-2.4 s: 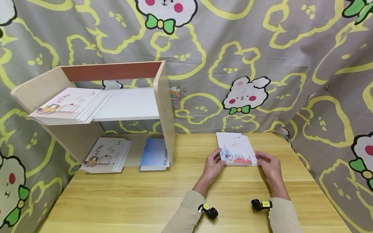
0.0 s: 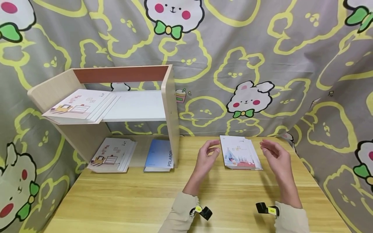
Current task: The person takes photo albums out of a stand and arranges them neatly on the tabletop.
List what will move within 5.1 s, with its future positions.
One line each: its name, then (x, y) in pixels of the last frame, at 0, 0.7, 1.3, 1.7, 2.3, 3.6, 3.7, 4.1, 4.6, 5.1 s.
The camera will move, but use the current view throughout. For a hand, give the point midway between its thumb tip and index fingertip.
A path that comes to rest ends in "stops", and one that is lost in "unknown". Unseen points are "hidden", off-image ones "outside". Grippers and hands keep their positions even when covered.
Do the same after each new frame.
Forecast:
left hand: (220, 145) (217, 140) (213, 137) (210, 136) (204, 135) (193, 139) (191, 140) (184, 141) (175, 140) (165, 141)
right hand: (266, 145) (263, 141) (260, 139) (259, 139) (253, 139) (232, 140) (230, 140) (224, 141) (214, 142) (204, 143)

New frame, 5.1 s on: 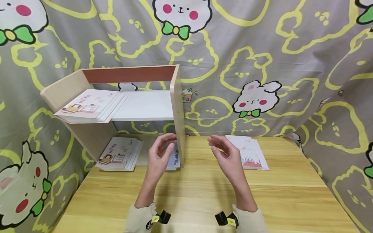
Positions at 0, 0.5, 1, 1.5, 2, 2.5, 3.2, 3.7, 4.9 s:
left hand: (173, 140) (165, 140) (154, 140) (138, 140) (121, 140) (111, 138) (85, 137) (72, 131) (54, 124)
right hand: (212, 143) (201, 145) (190, 148) (177, 150) (170, 149) (158, 145) (144, 141) (131, 137) (119, 125)

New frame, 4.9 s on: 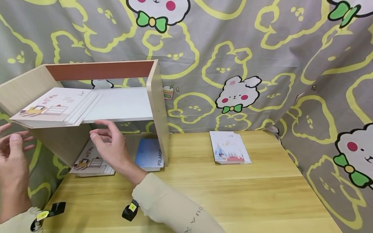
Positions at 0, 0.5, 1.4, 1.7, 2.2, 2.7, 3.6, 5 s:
stack of white photo albums with living-room cover: (57, 107) (57, 107) (57, 107) (58, 106) (58, 107) (60, 107) (60, 106) (60, 116)
left hand: (11, 130) (3, 128) (6, 115) (8, 114) (9, 114) (13, 113) (20, 118) (28, 136)
right hand: (91, 128) (89, 124) (81, 117) (76, 115) (73, 116) (72, 117) (77, 121) (89, 127)

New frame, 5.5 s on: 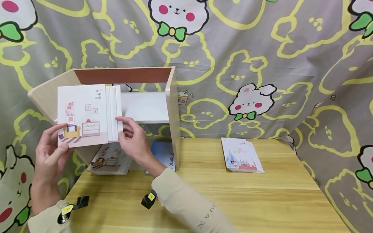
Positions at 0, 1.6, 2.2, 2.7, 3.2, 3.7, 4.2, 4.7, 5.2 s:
stack of white photo albums with living-room cover: (89, 115) (95, 120) (103, 120) (107, 120) (120, 121) (133, 122) (154, 120) (171, 120) (185, 120)
right hand: (116, 126) (132, 130) (141, 132) (146, 134) (157, 135) (171, 136) (189, 137) (204, 137) (218, 137)

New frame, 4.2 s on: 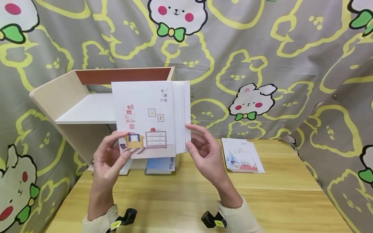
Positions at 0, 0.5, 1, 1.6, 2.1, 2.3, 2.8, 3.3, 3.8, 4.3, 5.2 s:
stack of white photo albums with living-room cover: (152, 119) (169, 119) (183, 119) (200, 120) (207, 120) (209, 121) (210, 122) (209, 122) stops
left hand: (126, 143) (143, 142) (158, 141) (176, 140) (184, 138) (185, 137) stops
right hand: (187, 136) (202, 137) (216, 136) (231, 136) (237, 136) stops

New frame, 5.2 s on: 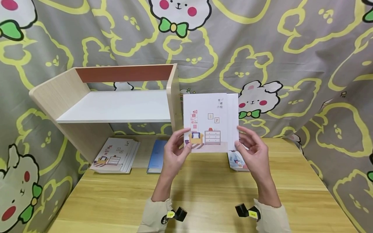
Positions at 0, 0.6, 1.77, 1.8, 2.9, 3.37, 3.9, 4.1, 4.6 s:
stack of white photo albums with living-room cover: (210, 123) (210, 124) (210, 125) (210, 125) (210, 128) (210, 129) stops
right hand: (238, 136) (237, 136) (236, 137) (236, 137) (234, 139) (234, 139) stops

